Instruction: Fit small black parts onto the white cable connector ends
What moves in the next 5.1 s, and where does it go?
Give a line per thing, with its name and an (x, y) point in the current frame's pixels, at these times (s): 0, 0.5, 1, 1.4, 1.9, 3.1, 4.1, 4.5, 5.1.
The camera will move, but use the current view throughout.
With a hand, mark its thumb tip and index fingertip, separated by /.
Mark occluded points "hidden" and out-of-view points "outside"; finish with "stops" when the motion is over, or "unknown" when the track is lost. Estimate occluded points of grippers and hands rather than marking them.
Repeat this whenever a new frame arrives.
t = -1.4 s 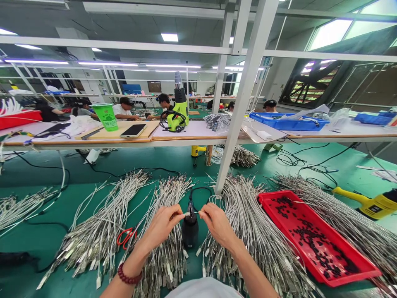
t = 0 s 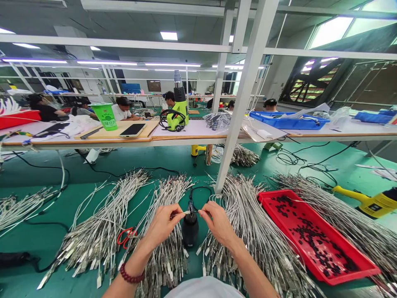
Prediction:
left hand: (185, 213)/(182, 220) (183, 214)/(179, 220) (185, 213)/(183, 219) (184, 212)/(180, 223) (184, 212)/(180, 221) (185, 212)/(182, 219) (185, 212)/(184, 218) (185, 212)/(182, 222) (183, 218)/(177, 232)

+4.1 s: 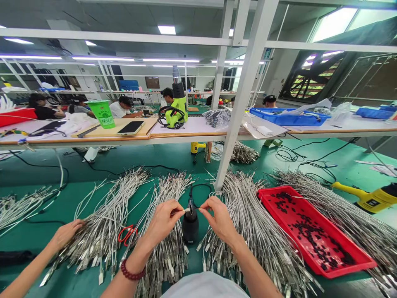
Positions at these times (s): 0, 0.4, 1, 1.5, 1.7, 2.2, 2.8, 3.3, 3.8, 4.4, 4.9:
white cable with connector and red-black leads: (187, 209) (187, 210) (186, 217) (175, 237) (175, 237) (176, 239) (177, 237) (179, 235) (106, 214) hidden hidden
left hand: (184, 210)/(183, 216) (185, 210)/(182, 220) (182, 216)/(177, 230) (170, 233)/(167, 254) (169, 235)/(167, 255) (172, 240)/(167, 257) (170, 237)/(170, 258) (172, 235)/(175, 255) (108, 226)/(111, 227) (153, 192)/(146, 194) (166, 256)/(160, 267)
right hand: (201, 208)/(202, 212) (201, 208)/(202, 214) (204, 210)/(205, 220) (201, 226)/(205, 239) (202, 223)/(205, 238) (203, 223)/(208, 240) (203, 222)/(209, 241) (204, 218)/(210, 237) (228, 212)/(226, 217) (256, 226)/(254, 228) (241, 209)/(243, 208)

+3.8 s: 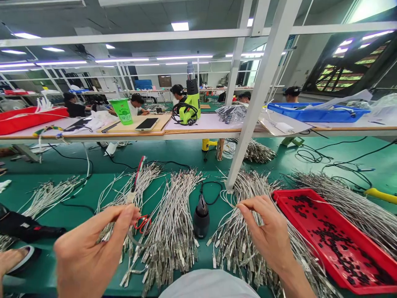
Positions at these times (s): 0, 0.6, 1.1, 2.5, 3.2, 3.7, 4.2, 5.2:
white cable with connector and red-black leads: hidden hidden (255, 209) (295, 228) (333, 225) (324, 224) (299, 222) (306, 270)
left hand: (133, 208)/(134, 210) (166, 185)/(159, 187) (179, 245)/(173, 254) (294, 236)/(283, 217) (343, 233)/(332, 231) (336, 227)/(326, 232) (304, 222)/(296, 221) (311, 272)/(306, 263)
right hand: (242, 207)/(240, 212) (271, 226)/(268, 228) (253, 208)/(256, 207) (302, 226)/(287, 229) (335, 211)/(334, 222) (324, 209)/(315, 220) (332, 231)/(333, 232) (298, 215)/(299, 207)

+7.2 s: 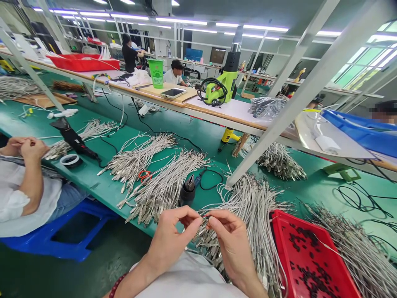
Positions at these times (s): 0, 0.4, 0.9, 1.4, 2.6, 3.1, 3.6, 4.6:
left hand: (201, 220)/(204, 229) (201, 220)/(202, 232) (200, 222)/(202, 234) (200, 224)/(202, 233) (199, 225)/(199, 235) (199, 223)/(200, 236) (198, 222)/(196, 235) (196, 218)/(195, 230)
right hand: (209, 219)/(210, 215) (208, 219)/(211, 216) (208, 220)/(211, 217) (207, 221)/(208, 218) (209, 225)/(208, 221) (208, 225)/(207, 222) (206, 225)/(205, 221) (204, 223)/(208, 219)

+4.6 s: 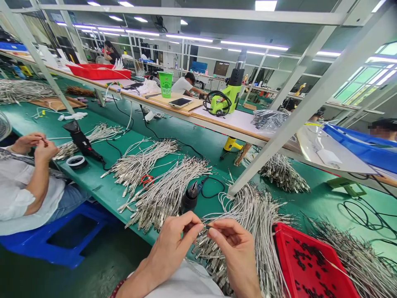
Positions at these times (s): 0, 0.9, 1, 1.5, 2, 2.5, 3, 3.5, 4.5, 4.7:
white cable with connector and red-black leads: (204, 226) (205, 228) (204, 228) (203, 232) (207, 230) (202, 230) (185, 214) (177, 191) (186, 179) (187, 180)
small black sleeve part: (208, 227) (208, 226) (208, 226) (206, 229) (208, 228) (209, 227) (191, 215) (183, 193) (189, 180) (191, 182)
left hand: (202, 225)/(200, 237) (206, 227)/(206, 241) (206, 228)/(206, 242) (208, 234)/(203, 233) (206, 236)/(211, 248) (197, 228)/(190, 248) (178, 212)/(178, 224) (174, 188)/(174, 198) (184, 176)/(179, 183) (186, 176)/(179, 182)
right hand: (210, 230)/(213, 226) (211, 229)/(216, 229) (211, 229)/(216, 229) (207, 231)/(209, 225) (231, 218)/(233, 211) (212, 225)/(211, 224) (193, 218)/(193, 210) (190, 196)/(187, 195) (196, 182)/(194, 184) (197, 184)/(195, 186)

